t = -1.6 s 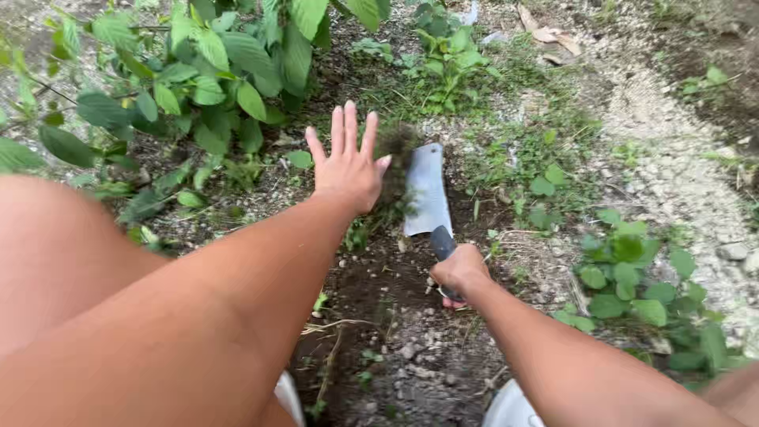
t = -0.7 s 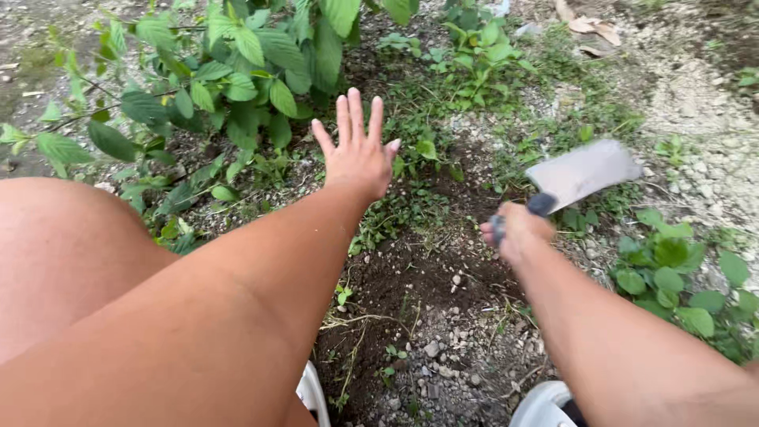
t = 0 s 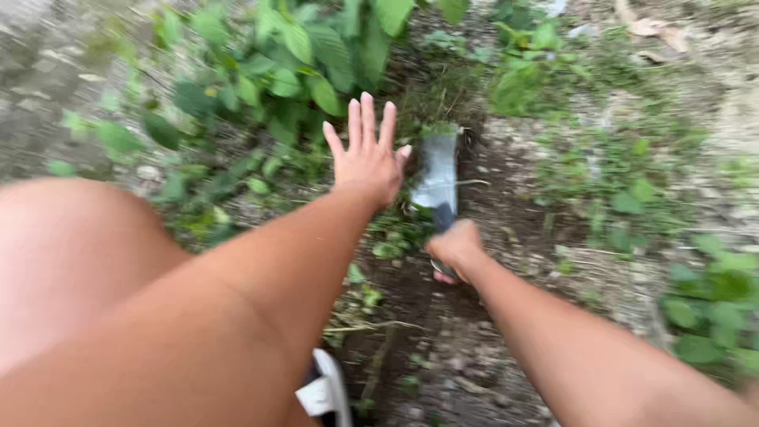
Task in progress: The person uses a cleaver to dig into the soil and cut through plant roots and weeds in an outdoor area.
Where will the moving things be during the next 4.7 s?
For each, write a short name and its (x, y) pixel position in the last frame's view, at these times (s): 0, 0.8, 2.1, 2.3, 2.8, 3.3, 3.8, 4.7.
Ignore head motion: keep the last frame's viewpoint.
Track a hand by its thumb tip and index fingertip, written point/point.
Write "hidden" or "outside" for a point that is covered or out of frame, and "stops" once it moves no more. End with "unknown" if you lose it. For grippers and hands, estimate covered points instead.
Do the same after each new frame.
steel cleaver with black handle: (438, 180) (486, 135) (518, 145) (340, 222) (436, 146) (428, 208) (544, 204) (426, 174)
left hand: (406, 149)/(389, 103) (386, 134)/(364, 92) (358, 149)/(334, 105) (350, 147)/(325, 103) (368, 146)/(345, 100) (411, 152)/(394, 105) (395, 155)/(378, 111) (362, 144)/(337, 101)
right hand: (448, 252)/(461, 246) (483, 205)/(491, 199) (470, 197)/(472, 203) (355, 265)/(361, 260) (436, 227)/(446, 217) (433, 285)/(441, 291) (491, 239)/(492, 243) (428, 245)/(435, 241)

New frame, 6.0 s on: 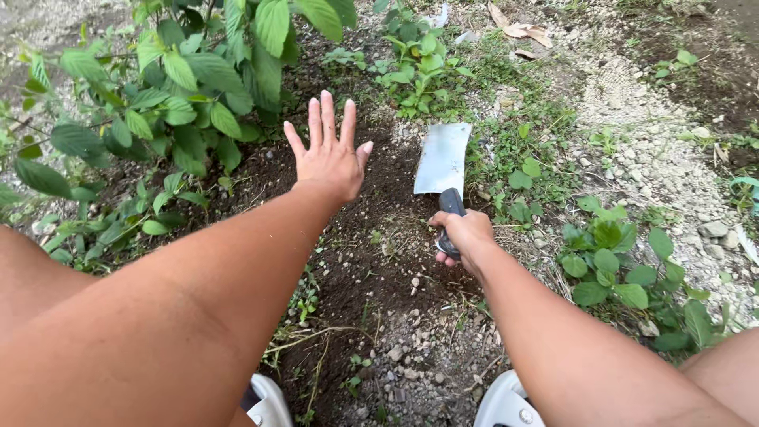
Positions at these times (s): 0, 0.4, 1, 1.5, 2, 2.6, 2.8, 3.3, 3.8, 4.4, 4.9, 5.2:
steel cleaver with black handle: (444, 168) (439, 144) (384, 154) (298, 193) (183, 277) (297, 125) (387, 127) (441, 131) (466, 152) (528, 131) (516, 140) (461, 149)
left hand: (367, 144)/(347, 101) (395, 134)/(376, 91) (364, 137)/(340, 96) (245, 170)/(209, 128) (168, 195)/(126, 155) (177, 192)/(134, 153) (218, 176)/(181, 134) (341, 122)/(317, 83) (405, 87)/(384, 53) (420, 95)/(408, 62) (403, 104)/(392, 71) (404, 107)/(392, 76)
right hand: (434, 220)/(442, 222) (431, 193)/(438, 198) (384, 210)/(390, 209) (317, 256)/(323, 249) (204, 302)/(216, 291) (311, 171)/(319, 174) (376, 171)/(381, 173) (431, 175)/(436, 179) (464, 180)/(474, 188) (502, 173)/(513, 175) (487, 189)/(500, 190) (458, 205)/(472, 198)

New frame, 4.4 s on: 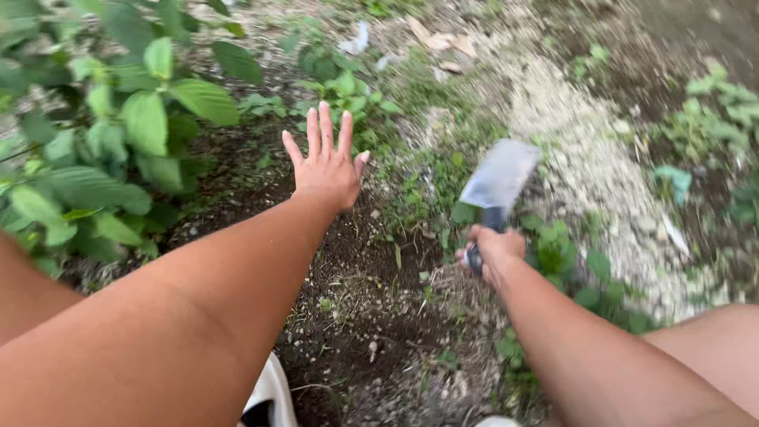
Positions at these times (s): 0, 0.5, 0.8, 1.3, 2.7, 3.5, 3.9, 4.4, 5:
steel cleaver with black handle: (498, 184) (485, 200) (421, 208) (335, 246) (465, 153) (310, 212) (332, 198) (414, 232) (394, 241)
left hand: (364, 156)/(345, 113) (341, 172)/(324, 128) (343, 174)/(325, 132) (329, 171)/(309, 130) (287, 173)/(264, 130) (293, 162)/(268, 123) (317, 170)/(297, 130) (398, 177)/(380, 133) (404, 181)/(387, 137)
right hand: (471, 236)/(483, 236) (455, 262)/(471, 259) (422, 278)/(438, 266) (371, 279)/(378, 256) (409, 186)/(419, 190) (339, 244)/(335, 226) (365, 251)/(374, 238) (404, 280)/(439, 273) (389, 264)/(424, 264)

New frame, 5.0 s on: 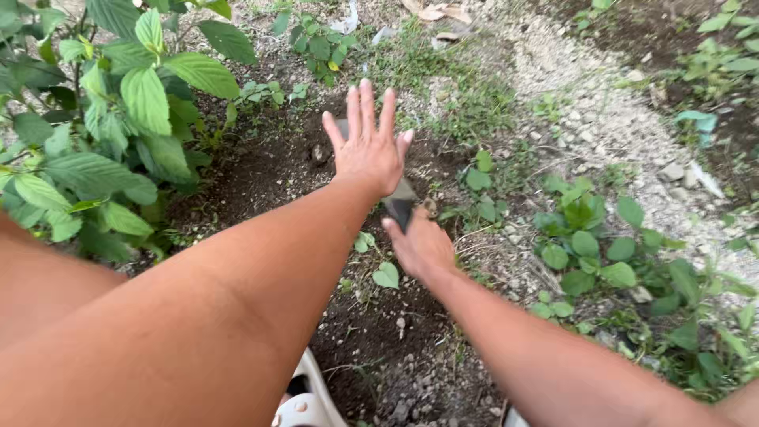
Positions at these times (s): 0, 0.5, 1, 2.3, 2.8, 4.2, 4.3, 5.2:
steel cleaver with black handle: (400, 196) (465, 161) (507, 160) (374, 141) (326, 133) (470, 195) (452, 183) (492, 211)
left hand: (407, 131)/(388, 88) (405, 137)/(386, 92) (390, 143)/(371, 97) (378, 143)/(359, 100) (369, 139)/(349, 96) (415, 145)/(400, 99) (416, 145)/(401, 98) (431, 146)/(417, 96)
right hand: (397, 218)/(431, 217) (451, 198)/(480, 215) (478, 185)/(477, 207) (375, 180)/(404, 177) (369, 185)/(399, 186) (456, 224)/(482, 246) (437, 215)/(464, 235) (496, 247)/(530, 262)

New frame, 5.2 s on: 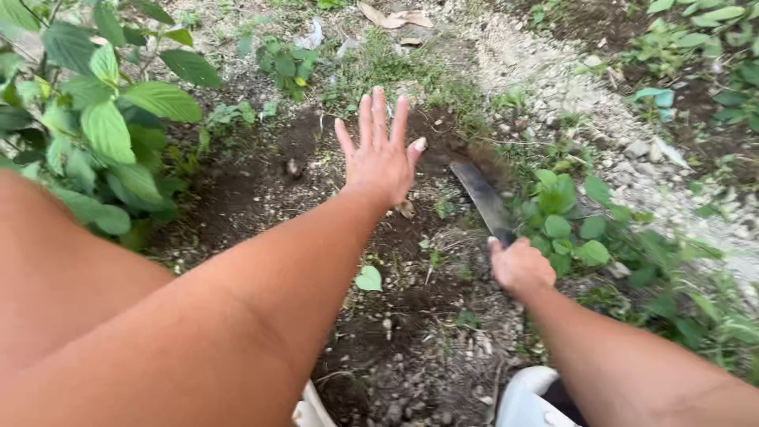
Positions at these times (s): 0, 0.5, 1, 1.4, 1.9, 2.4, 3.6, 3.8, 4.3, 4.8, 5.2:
steel cleaver with black handle: (483, 202) (338, 154) (590, 157) (465, 164) (458, 157) (401, 160) (156, 263) (150, 252) (88, 221) (118, 230) (149, 258)
leafy green shrub: (83, 130) (83, 130) (83, 130) (83, 130) (83, 130) (83, 130) (66, 155) (62, 168) (37, 162) (31, 168) (69, 158)
left hand: (418, 142)/(400, 95) (421, 138)/(402, 93) (425, 137)/(408, 93) (429, 138)/(409, 85) (415, 138)/(392, 82) (365, 160)/(339, 105) (14, 219)/(45, 176) outside/(34, 170) outside outside outside
right hand: (490, 235)/(523, 247) (404, 209)/(433, 201) (549, 170)/(542, 192) (453, 179)/(457, 190) (454, 193)/(456, 199) (403, 197)/(401, 202) (167, 297)/(176, 297) (157, 287)/(166, 287) (172, 290)/(175, 285) (186, 306)/(186, 290) (239, 350)/(246, 334)

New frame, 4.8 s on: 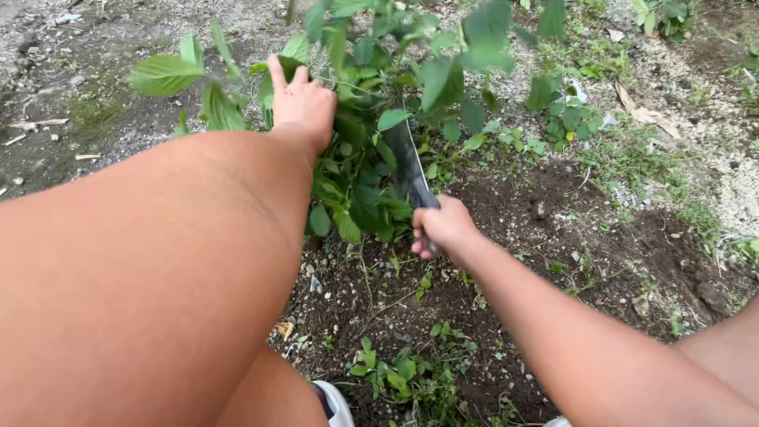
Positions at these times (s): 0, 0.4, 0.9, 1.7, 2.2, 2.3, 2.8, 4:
steel cleaver with black handle: (406, 157) (416, 180) (496, 27) (454, 97) (391, 209) (397, 210) (418, 170) (475, 26)
leafy green shrub: (362, 107) (377, 109) (374, 110) (366, 121) (365, 111) (381, 119) (378, 122) (369, 130)
left hand: (316, 112)/(320, 107) (314, 106)/(319, 108) (320, 102)/(327, 105) (299, 109)/(306, 110) (306, 108)/(311, 112) (304, 108)/(310, 113) (301, 115)/(307, 115) (302, 146)/(308, 145)
right hand: (418, 220)/(416, 212) (439, 264)/(445, 257) (459, 61)/(466, 70) (433, 170)/(433, 177) (390, 211)/(400, 215) (387, 239)/(392, 249) (417, 210)/(419, 221) (444, 59)/(452, 74)

